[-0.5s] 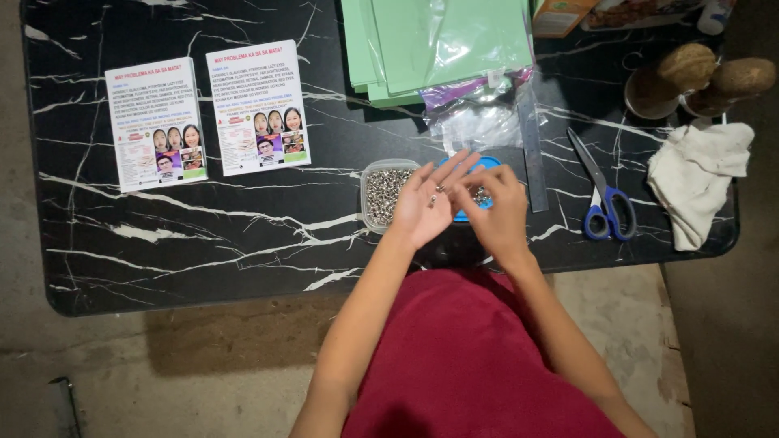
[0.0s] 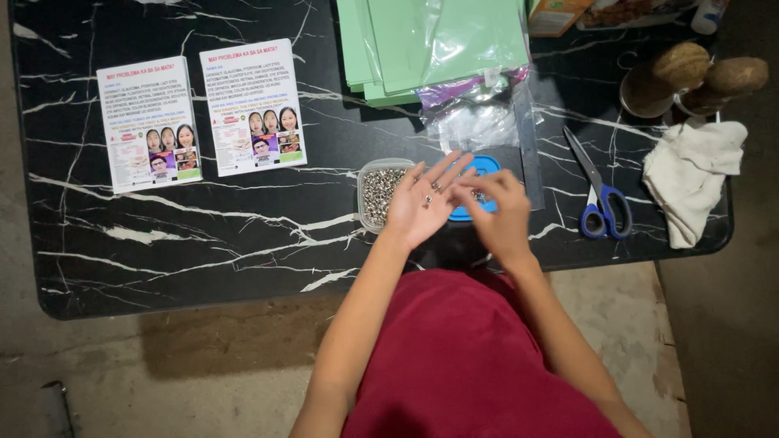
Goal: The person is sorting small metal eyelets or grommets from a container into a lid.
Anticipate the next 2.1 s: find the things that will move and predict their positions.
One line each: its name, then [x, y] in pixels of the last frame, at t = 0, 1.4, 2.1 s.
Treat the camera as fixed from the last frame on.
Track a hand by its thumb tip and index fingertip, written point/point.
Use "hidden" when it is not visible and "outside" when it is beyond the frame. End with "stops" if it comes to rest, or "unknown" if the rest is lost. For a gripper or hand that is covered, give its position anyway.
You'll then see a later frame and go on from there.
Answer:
right hand: [464, 187]/[467, 177] [479, 195]/[486, 185] [459, 196]/[464, 186]

